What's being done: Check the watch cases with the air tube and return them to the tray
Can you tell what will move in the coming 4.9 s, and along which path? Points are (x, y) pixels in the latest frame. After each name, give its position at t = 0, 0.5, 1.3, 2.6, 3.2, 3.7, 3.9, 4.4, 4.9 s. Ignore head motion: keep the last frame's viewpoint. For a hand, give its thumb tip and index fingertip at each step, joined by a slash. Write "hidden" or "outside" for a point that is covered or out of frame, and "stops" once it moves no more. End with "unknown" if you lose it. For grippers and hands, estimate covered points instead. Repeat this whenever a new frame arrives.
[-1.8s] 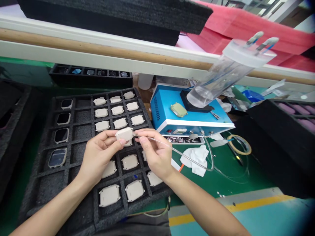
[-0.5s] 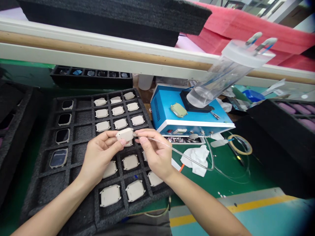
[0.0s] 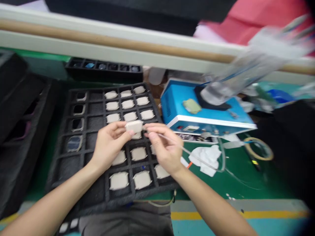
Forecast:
clear air tube: (191, 154) (187, 152) (197, 157) (186, 148) (185, 148) (193, 150) (196, 150) stops
beige watch case: (134, 127) (99, 194) (96, 187) stops
beige watch case: (74, 144) (74, 144) (135, 123) (142, 129) (142, 129) (141, 127) stops
left hand: (140, 128)/(132, 124) (94, 203)/(93, 190) (136, 126)/(134, 120) (147, 135)/(142, 127) (147, 134)/(142, 127) (148, 130)/(142, 124) stops

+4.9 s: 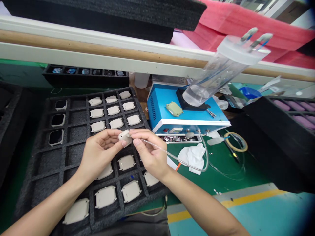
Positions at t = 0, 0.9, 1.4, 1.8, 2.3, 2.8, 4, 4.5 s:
clear air tube: (177, 159) (177, 159) (177, 159) (177, 159) (171, 165) (172, 164) (171, 153) (170, 154)
beige watch case: (125, 138) (126, 138) (126, 138) (126, 138) (111, 147) (73, 182) stops
beige watch case: (56, 137) (56, 137) (56, 137) (56, 137) (56, 137) hidden (126, 140) (126, 141)
left hand: (132, 142)/(125, 135) (131, 142)/(125, 136) (131, 142)/(125, 136) (131, 142)/(125, 136) (111, 152)/(117, 145) (67, 154)/(70, 150) (131, 145)/(127, 137) (131, 145)/(127, 138)
right hand: (136, 141)/(131, 139) (135, 141)/(130, 138) (135, 141)/(130, 139) (135, 141)/(130, 139) (136, 148)/(134, 145) (135, 149)/(134, 145) (141, 142)/(135, 139) (140, 142)/(134, 139)

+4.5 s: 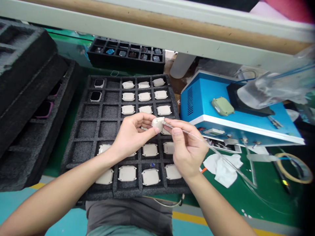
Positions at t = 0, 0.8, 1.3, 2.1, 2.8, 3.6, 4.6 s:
clear air tube: (215, 150) (221, 151) (221, 153) stops

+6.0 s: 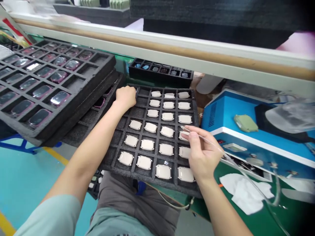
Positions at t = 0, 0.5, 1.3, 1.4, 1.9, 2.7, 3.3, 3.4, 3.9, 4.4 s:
clear air tube: (230, 159) (243, 153) (229, 148) (228, 149) (228, 148) (229, 149) (235, 153) (235, 152) (230, 152) (220, 149)
beige watch case: hidden (178, 113) (180, 119) (180, 120) (180, 120) (180, 121) (184, 118) (184, 118) (180, 121) (174, 124)
left hand: (134, 99)/(132, 95) (175, 116)/(176, 113) (184, 129)/(185, 122) (184, 129)/(184, 123) (184, 129)/(185, 123) (183, 129)/(184, 122) (186, 126)/(183, 119) (185, 126)/(183, 119) (183, 129)/(182, 124) (181, 131)/(180, 126)
right hand: (192, 131)/(188, 129) (202, 129)/(195, 126) (194, 129)/(190, 126) (194, 129)/(190, 126) (194, 129)/(190, 125) (193, 129)/(189, 125) (193, 127)/(190, 123) (193, 127)/(190, 122) (192, 129)/(186, 126) (187, 129)/(182, 128)

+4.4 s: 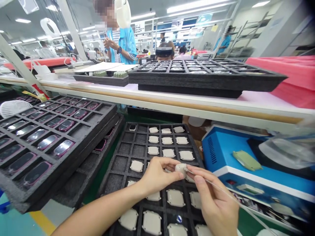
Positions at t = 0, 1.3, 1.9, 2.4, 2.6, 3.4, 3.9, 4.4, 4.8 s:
clear air tube: (242, 206) (261, 214) (261, 214) (260, 213) (263, 214) (263, 224) (264, 225) (269, 214) (262, 212)
beige watch case: (181, 170) (184, 164) (184, 165) (184, 165) (185, 165) (141, 148) stops
beige watch case: (132, 128) (132, 128) (132, 128) (132, 128) (132, 128) hidden hidden (179, 150) (189, 167)
left hand: (190, 177)/(187, 169) (191, 170)/(188, 162) stops
right hand: (197, 176)/(190, 174) (201, 171)/(193, 167) (200, 172)/(194, 168) (200, 171)/(194, 167) (200, 171)/(194, 167) (201, 178)/(195, 174) (199, 177)/(194, 173) (212, 175)/(203, 172) (208, 176)/(201, 171)

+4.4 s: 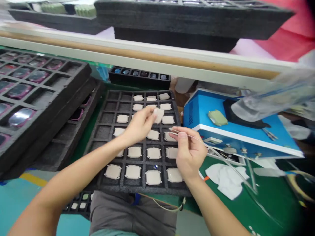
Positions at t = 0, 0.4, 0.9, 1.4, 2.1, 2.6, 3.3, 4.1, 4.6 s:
clear air tube: (217, 153) (212, 153) (209, 152) (208, 151) (213, 153) (215, 155) stops
beige watch case: (158, 115) (165, 125) (162, 124) (162, 124) (168, 123) stops
left hand: (153, 113)/(156, 109) (167, 130)/(168, 125) (167, 132)/(170, 125) (168, 133)/(169, 125) (168, 131)/(168, 124) stops

